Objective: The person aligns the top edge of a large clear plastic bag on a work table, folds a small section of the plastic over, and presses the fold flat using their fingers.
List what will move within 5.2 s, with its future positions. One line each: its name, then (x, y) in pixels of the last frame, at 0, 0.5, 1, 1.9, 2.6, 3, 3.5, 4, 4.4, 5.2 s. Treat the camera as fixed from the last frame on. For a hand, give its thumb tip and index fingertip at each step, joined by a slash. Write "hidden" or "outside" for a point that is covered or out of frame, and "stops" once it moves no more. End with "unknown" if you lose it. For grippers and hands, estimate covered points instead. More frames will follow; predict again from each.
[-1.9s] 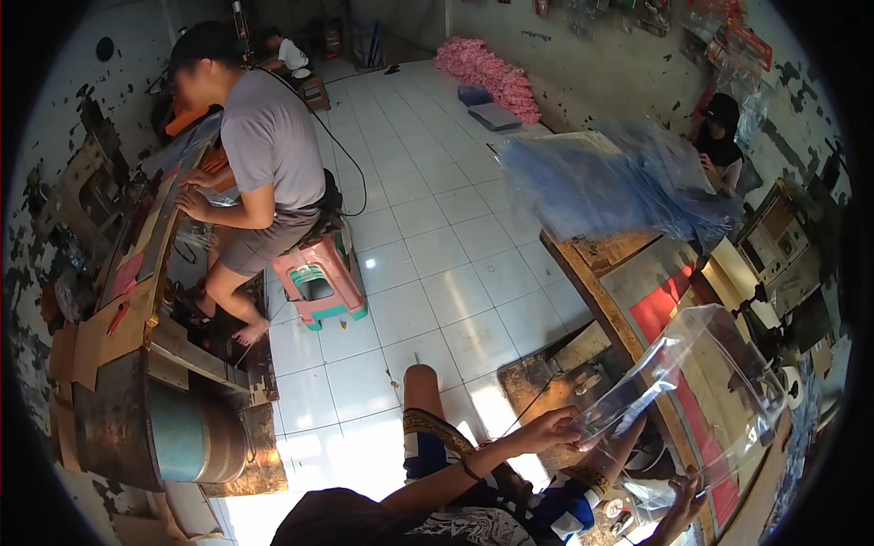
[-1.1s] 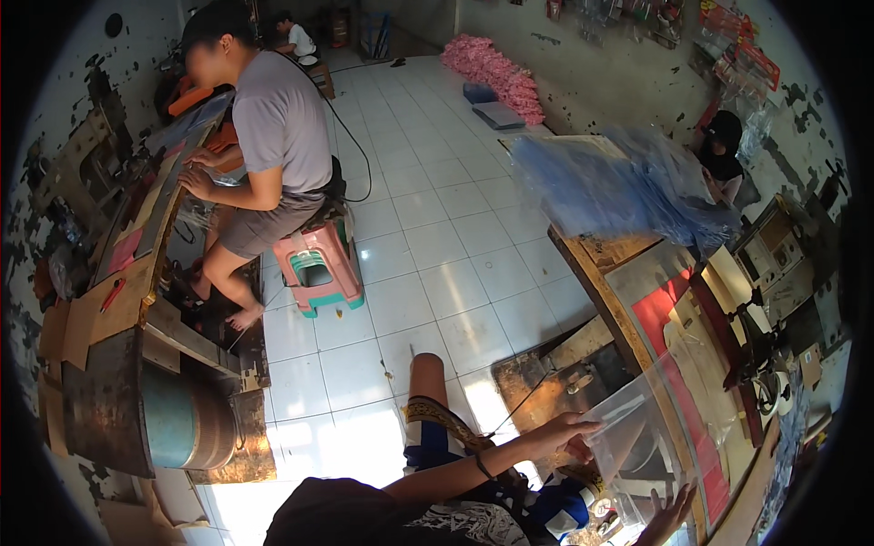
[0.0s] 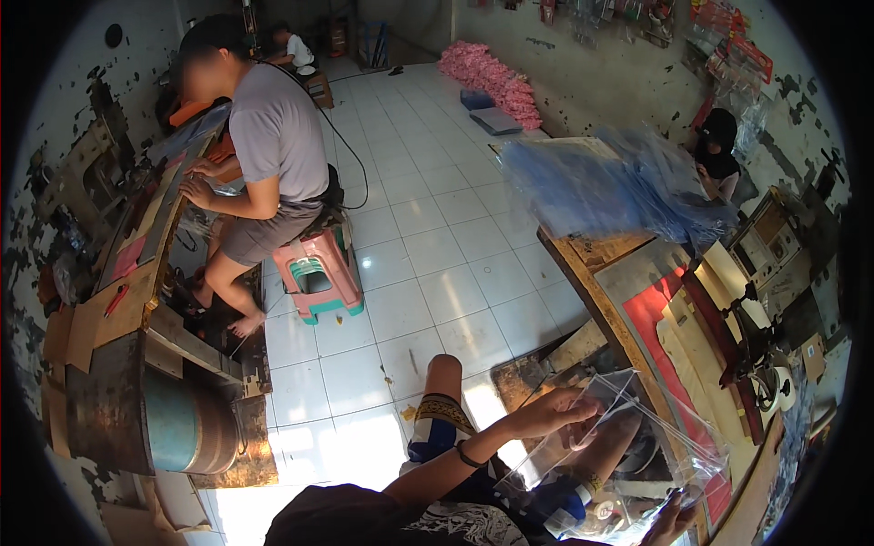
large clear plastic bag: (617, 457) (647, 446) (633, 455) (644, 400) (639, 411) (643, 422) (639, 414) stops
left hand: (592, 411)/(600, 410) (590, 426)/(591, 432) (587, 441)/(597, 428) (662, 328)/(657, 310) (642, 308)/(635, 304) (645, 321)/(633, 311) (641, 318)/(637, 312) (645, 324)/(639, 315) (650, 322)/(646, 305) (644, 331)/(653, 323)
right hand: (682, 498)/(692, 485) (705, 495)/(710, 485) (693, 493)/(707, 479) (703, 416)/(707, 417) (697, 413)/(702, 409) (712, 408)/(707, 409) (706, 410)/(704, 409) (702, 415)/(712, 400) (699, 418)/(710, 396) (695, 425)/(704, 400)

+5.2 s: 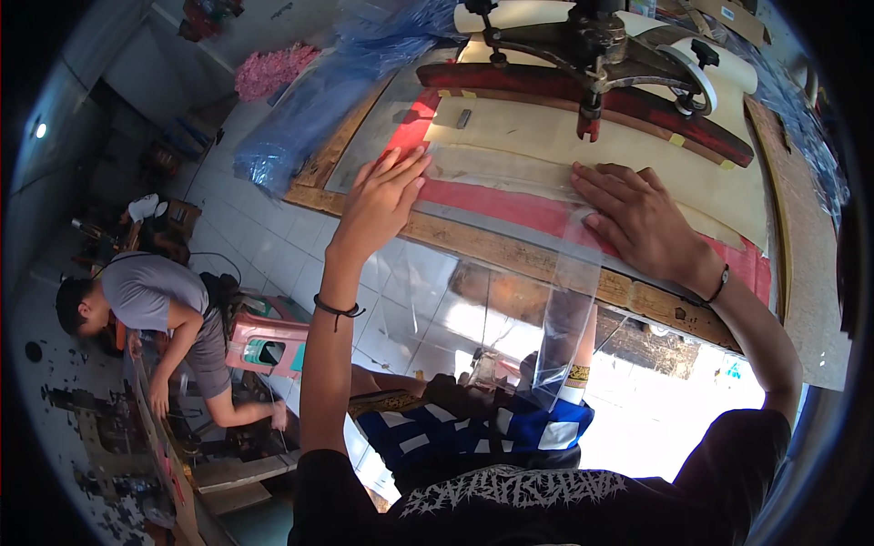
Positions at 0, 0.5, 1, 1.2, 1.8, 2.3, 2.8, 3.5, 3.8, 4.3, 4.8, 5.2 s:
left hand: (418, 179)/(428, 159) (419, 175)/(430, 155) (408, 170)/(427, 157) (410, 175)/(430, 156) (413, 178)/(422, 167) (445, 182)/(439, 172) (532, 206)/(552, 182) (522, 194)/(541, 163) (507, 188)/(530, 157) (416, 178)/(431, 149) (573, 227)/(570, 178) (456, 225)/(451, 175)
right hand: (598, 219)/(584, 177) (605, 222)/(591, 185) (600, 220)/(589, 186) (603, 218)/(591, 184) (603, 227)/(591, 197) (603, 228)/(588, 196) (603, 228)/(588, 196) (602, 223)/(584, 192) (604, 222)/(587, 191) (602, 221)/(586, 195) (608, 222)/(590, 187) (604, 221)/(589, 189)

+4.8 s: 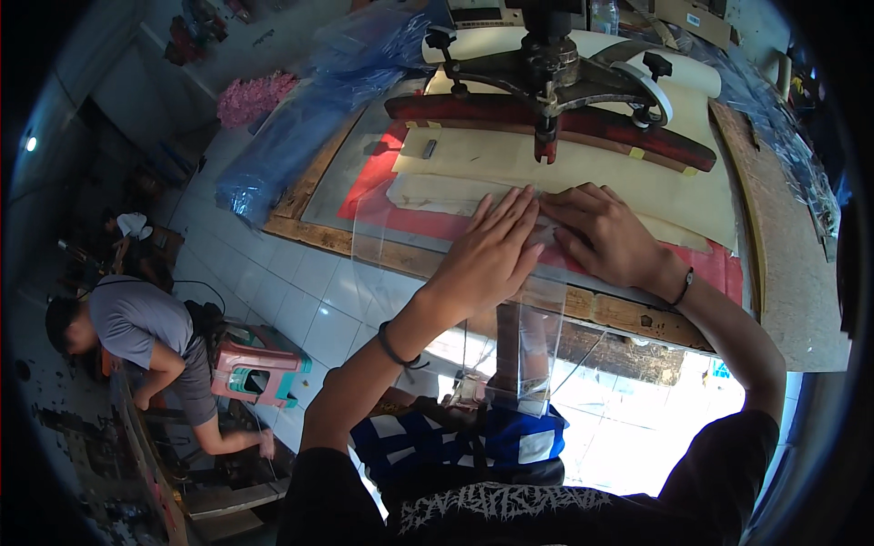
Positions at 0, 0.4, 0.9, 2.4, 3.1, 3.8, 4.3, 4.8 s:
large clear plastic bag: (459, 293) (463, 283) (469, 277) (453, 289) (481, 319) (529, 233) (532, 238) (539, 211)
left hand: (535, 246)/(531, 200) (425, 251)/(418, 204) (416, 222)/(392, 172) (411, 356)/(408, 360) (427, 384)/(435, 374) (431, 243)/(433, 225) (444, 234)/(446, 230) (439, 231)/(452, 222)
right hand: (569, 239)/(551, 207) (565, 238)/(549, 209) (575, 228)/(556, 207) (539, 255)/(540, 214) (583, 385)/(605, 358) (608, 322)/(631, 288) (619, 300)/(635, 273) (638, 268)/(652, 243)

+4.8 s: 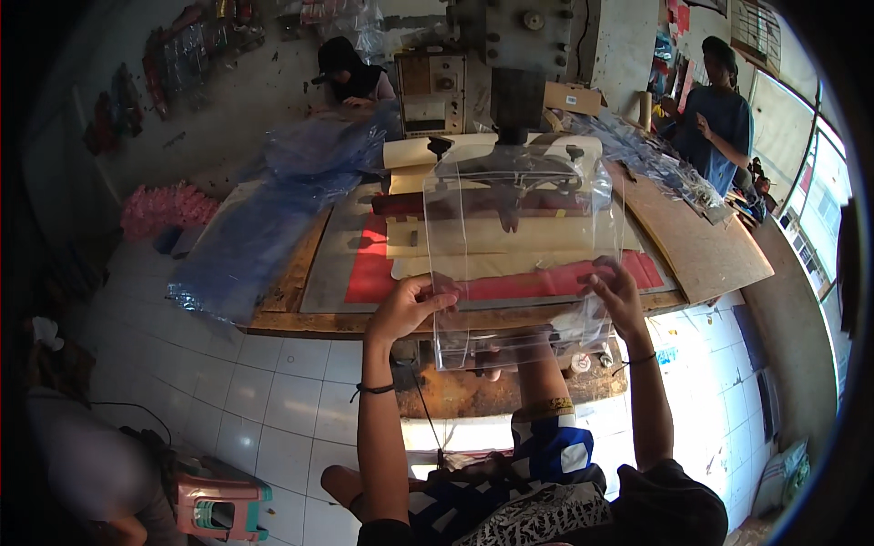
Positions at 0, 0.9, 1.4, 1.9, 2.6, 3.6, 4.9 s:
large clear plastic bag: (522, 262) (504, 252) (520, 329) (492, 253) (490, 295) (477, 317) (477, 321)
left hand: (454, 293)/(459, 287) (439, 280)/(443, 262) (444, 289)/(450, 280) (424, 283)/(425, 278) (400, 278)/(403, 268) (423, 283)/(417, 269) (427, 292)/(426, 288)
right hand: (592, 277)/(593, 261) (569, 282)/(567, 264) (570, 280)/(565, 267) (553, 269)/(550, 263) (555, 280)/(550, 263) (544, 274)/(540, 262) (547, 270)/(542, 266)

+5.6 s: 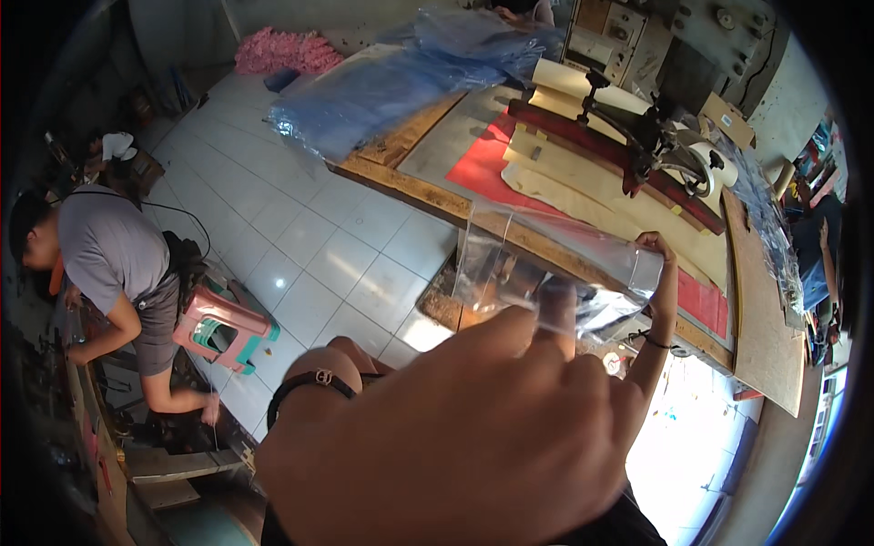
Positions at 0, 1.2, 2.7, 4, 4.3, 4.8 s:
large clear plastic bag: (557, 268) (567, 270) (560, 226) (552, 264) stops
left hand: (554, 422)/(571, 392) (516, 243)/(509, 210) (503, 161)/(503, 156) (527, 167)/(515, 186) stops
right hand: (637, 256)/(639, 249) (650, 240)/(649, 224) (623, 268)/(622, 268) (632, 254)/(628, 256) stops

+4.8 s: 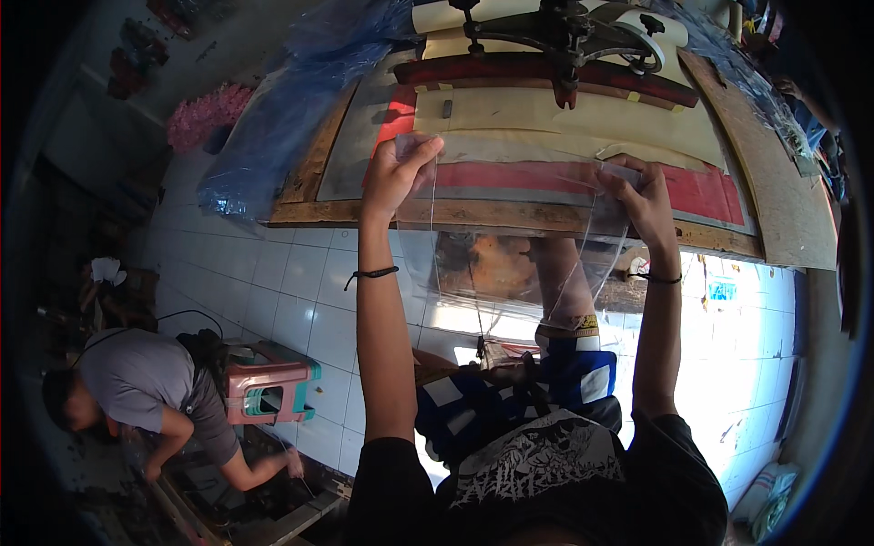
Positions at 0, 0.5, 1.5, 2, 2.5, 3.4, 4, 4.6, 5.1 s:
large clear plastic bag: (511, 229) (510, 219) (524, 178) (505, 171) (514, 139) (452, 66) (463, 86) (506, 99) (513, 243)
left hand: (438, 141)/(440, 155) (440, 143)/(441, 155) (431, 163)/(427, 157) (412, 140)/(406, 137) (425, 177)/(420, 163) (360, 166)/(360, 154) (351, 187)/(369, 153) (398, 182)/(394, 178) (399, 182)/(429, 162)
right hand: (602, 175)/(598, 172) (610, 165)/(611, 158) (606, 170)/(607, 178) (588, 179)/(589, 179) (625, 179)/(614, 140) (586, 146)/(595, 105) (577, 201)/(561, 188) (590, 176)/(586, 163) (587, 169)/(567, 140)

